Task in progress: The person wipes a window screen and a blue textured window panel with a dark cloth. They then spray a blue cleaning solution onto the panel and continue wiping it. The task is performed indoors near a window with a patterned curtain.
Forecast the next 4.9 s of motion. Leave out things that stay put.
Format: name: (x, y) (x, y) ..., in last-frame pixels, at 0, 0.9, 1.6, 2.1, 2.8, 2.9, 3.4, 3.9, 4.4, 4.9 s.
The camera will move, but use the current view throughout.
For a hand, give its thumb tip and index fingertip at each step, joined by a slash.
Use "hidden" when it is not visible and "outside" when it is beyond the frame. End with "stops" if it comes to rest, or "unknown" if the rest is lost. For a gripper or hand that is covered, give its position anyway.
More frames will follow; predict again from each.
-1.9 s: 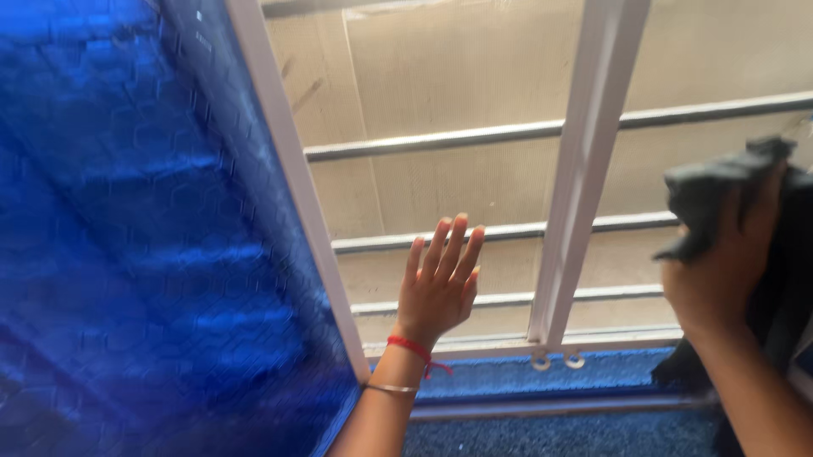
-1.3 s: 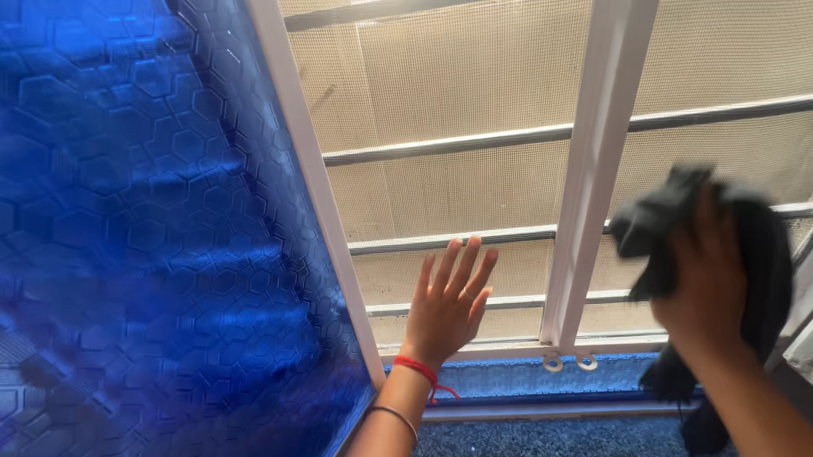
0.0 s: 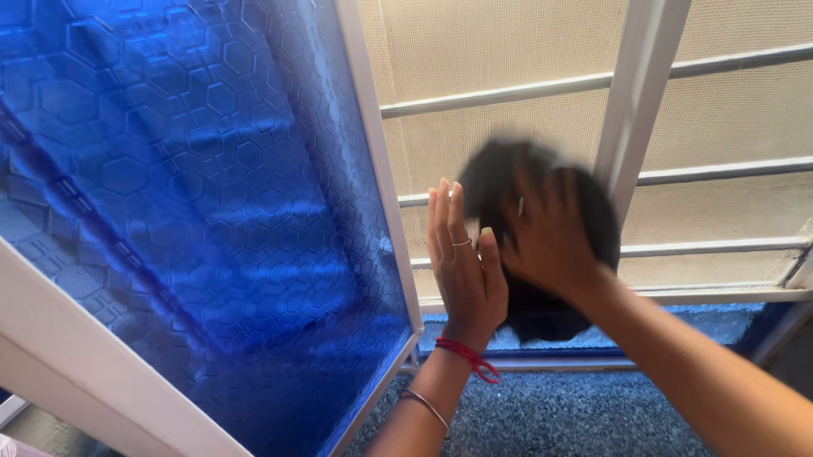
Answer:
dark cloth: (540, 228) (538, 270) (534, 264) (487, 245) (509, 234) (530, 291) (545, 204) (539, 322) (520, 255) (490, 219)
left hand: (488, 229)/(456, 185) (481, 253)/(453, 211) (476, 255)/(449, 214) (506, 275)/(491, 229) (489, 264)/(475, 221) (496, 264)/(481, 219) (488, 269)/(474, 227) (553, 291)/(535, 229) (480, 194)/(499, 173) (462, 186)/(443, 146)
right hand: (505, 238)/(510, 190) (512, 264)/(480, 236) (488, 255)/(467, 227) (474, 260)/(455, 246) (476, 272)/(461, 238) (481, 291)/(469, 269) (494, 222)/(479, 167) (530, 259)/(518, 242) (527, 228)/(492, 187) (455, 212)/(446, 179)

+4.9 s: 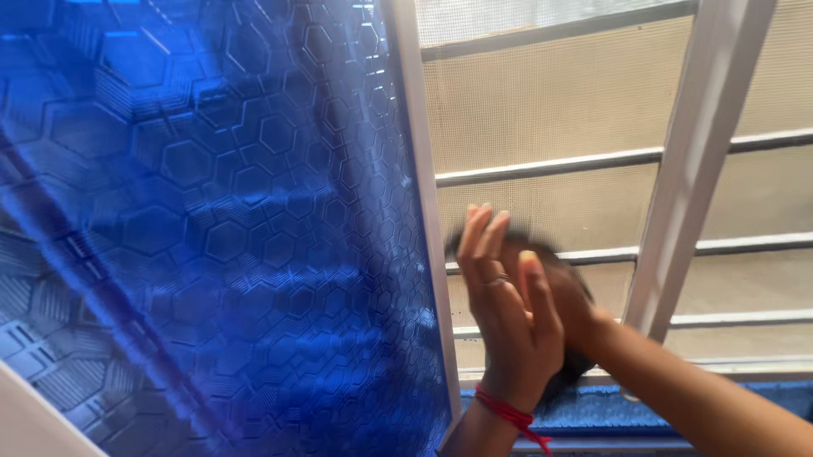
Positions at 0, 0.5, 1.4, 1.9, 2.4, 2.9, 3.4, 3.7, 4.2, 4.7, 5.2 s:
dark cloth: (540, 286) (529, 159) (517, 307) outside outside outside outside outside outside stops
blue spray bottle: hidden hidden outside outside outside outside outside outside outside outside (478, 333)
blue textured window panel: (222, 222) (222, 222) (222, 222) (273, 305) (293, 257) (222, 296) (209, 442) (209, 442) (209, 442) (209, 442) (219, 82)
left hand: (528, 259)/(502, 216) (523, 282)/(515, 242) (475, 324)/(461, 265) (78, 418)/outside (79, 384)/(86, 358) outside outside outside outside outside (113, 235)/outside
right hand: (501, 278)/(490, 243) (524, 140)/(527, 91) (502, 281)/(465, 262) (442, 363)/(409, 342) (226, 387)/(148, 329) outside outside outside outside outside/(437, 448) (432, 369)/(418, 276)

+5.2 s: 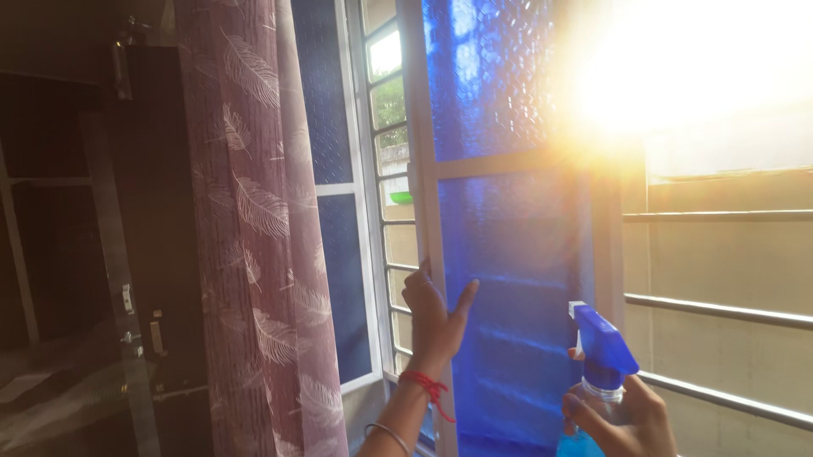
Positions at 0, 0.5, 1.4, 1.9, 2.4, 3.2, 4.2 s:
blue spray bottle: (597, 394) (552, 392) outside outside outside outside outside
blue textured window panel: (514, 241) (510, 237) (508, 311) (504, 331) stops
left hand: (470, 283)/(423, 259) (446, 277)/(436, 277) (478, 437)/(429, 415) outside outside outside (502, 456)/(490, 439)
right hand: (565, 403)/(575, 355) (534, 390)/(541, 354) outside outside outside outside outside/(599, 431)

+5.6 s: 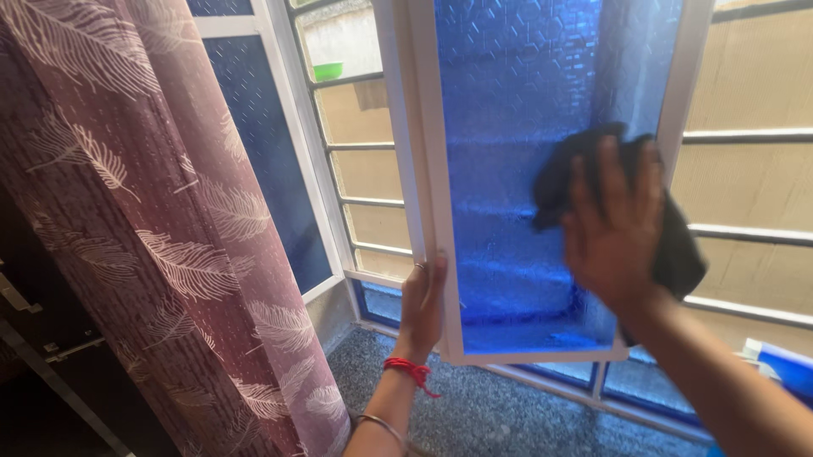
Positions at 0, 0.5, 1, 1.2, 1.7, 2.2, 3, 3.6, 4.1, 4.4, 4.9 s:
dark cloth: (616, 216) (603, 299) (566, 319) (606, 273) (572, 353) (550, 312) (510, 404) (507, 391) (622, 399) (598, 414) (591, 415)
blue textured window panel: (546, 165) (562, 155) (559, 150) (556, 154) (554, 158) (551, 173) (552, 200) (566, 213) (552, 195) (545, 209) (550, 211)
left hand: (439, 256)/(452, 275) (428, 209)/(451, 209) (415, 218)/(446, 205) (415, 219)/(447, 206) (419, 218)/(447, 212) (432, 269)/(458, 275) (434, 277)/(456, 280) (442, 272)/(464, 282) (433, 279)/(460, 284) stops
right hand: (565, 227)/(564, 186) (549, 299)/(519, 271) (509, 336)/(479, 307) (537, 287)/(509, 254) (522, 359)/(485, 329) (507, 317)/(475, 282) (507, 391)/(463, 366) (517, 390)/(480, 365) (625, 395)/(596, 366) (598, 393)/(579, 361) (590, 388)/(587, 352)

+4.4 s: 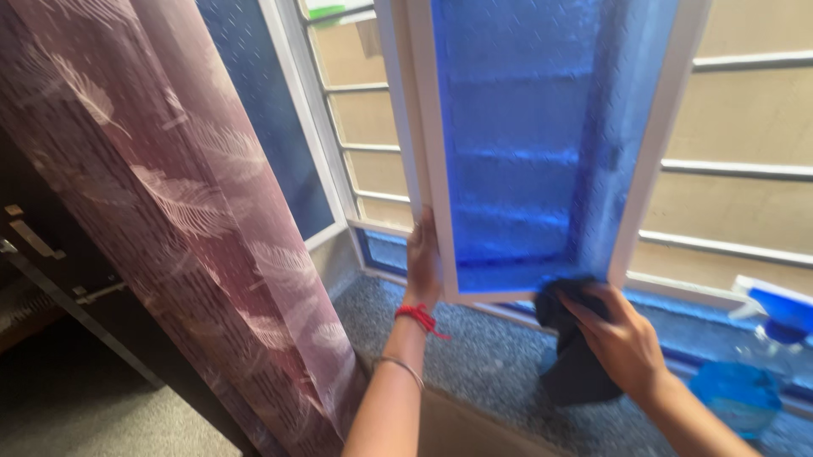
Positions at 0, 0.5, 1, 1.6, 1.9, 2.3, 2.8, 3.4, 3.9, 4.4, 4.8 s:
dark cloth: (578, 336) (569, 337) (574, 255) (584, 206) (533, 290) (575, 146) (553, 218) (510, 200) (500, 192) (581, 172) (505, 292)
blue textured window panel: (540, 140) (544, 141) (547, 111) (548, 66) (546, 66) (550, 63) (551, 59) (553, 37) (548, 33) (540, 59) (551, 62)
left hand: (424, 213)/(451, 221) (425, 217)/(451, 220) (424, 216)/(450, 222) (403, 123)/(433, 126) (402, 126)/(432, 135) (405, 127)/(439, 135) (411, 127)/(441, 142) (411, 127)/(439, 128) (392, 48)/(418, 47) (392, 53)/(408, 56) (403, 66)/(417, 62)
right hand: (582, 322)/(565, 292) (575, 319)/(574, 284) (583, 242)/(593, 191) (583, 178)/(610, 131) (536, 302)/(523, 263) (588, 122)/(596, 54) (519, 207)/(489, 189) (508, 216)/(472, 195) (487, 183)/(452, 154) (588, 143)/(563, 87) (516, 313)/(479, 296)

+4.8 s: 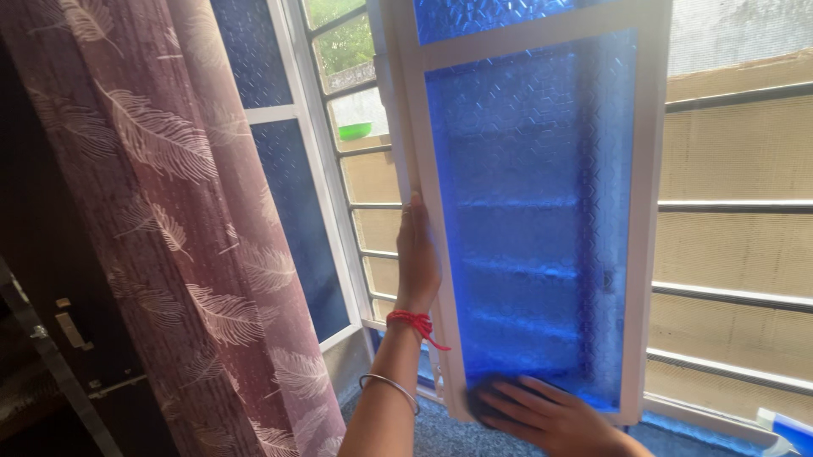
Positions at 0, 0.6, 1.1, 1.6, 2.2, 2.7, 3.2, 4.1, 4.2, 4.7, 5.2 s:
dark cloth: (514, 404) (507, 387) (517, 329) (565, 428) (487, 292) (536, 233) (572, 249) (514, 240) (511, 270) (520, 206) (554, 197)
blue textured window panel: (533, 203) (524, 225) (530, 229) (529, 223) (531, 151) (534, 147) (548, 154) (524, 140) (530, 149) (533, 196) (536, 169)
left hand: (414, 207)/(427, 199) (407, 209)/(420, 199) (407, 206)/(424, 199) (409, 209)/(427, 202) (412, 200)/(432, 201) (408, 129)/(412, 113) (405, 98)/(429, 116) (398, 113)/(414, 120) (400, 113)/(412, 114) (404, 111)/(419, 114) (403, 118)/(416, 118)
right hand: (527, 428)/(488, 407) (508, 367)/(472, 342) (526, 312)/(510, 270) (573, 445)/(529, 414) (488, 317)/(480, 278) (544, 195)/(553, 138) (562, 206)/(572, 151) (511, 190)/(514, 126) (485, 237)/(469, 181) (503, 164)/(513, 88) (534, 154)/(548, 79)

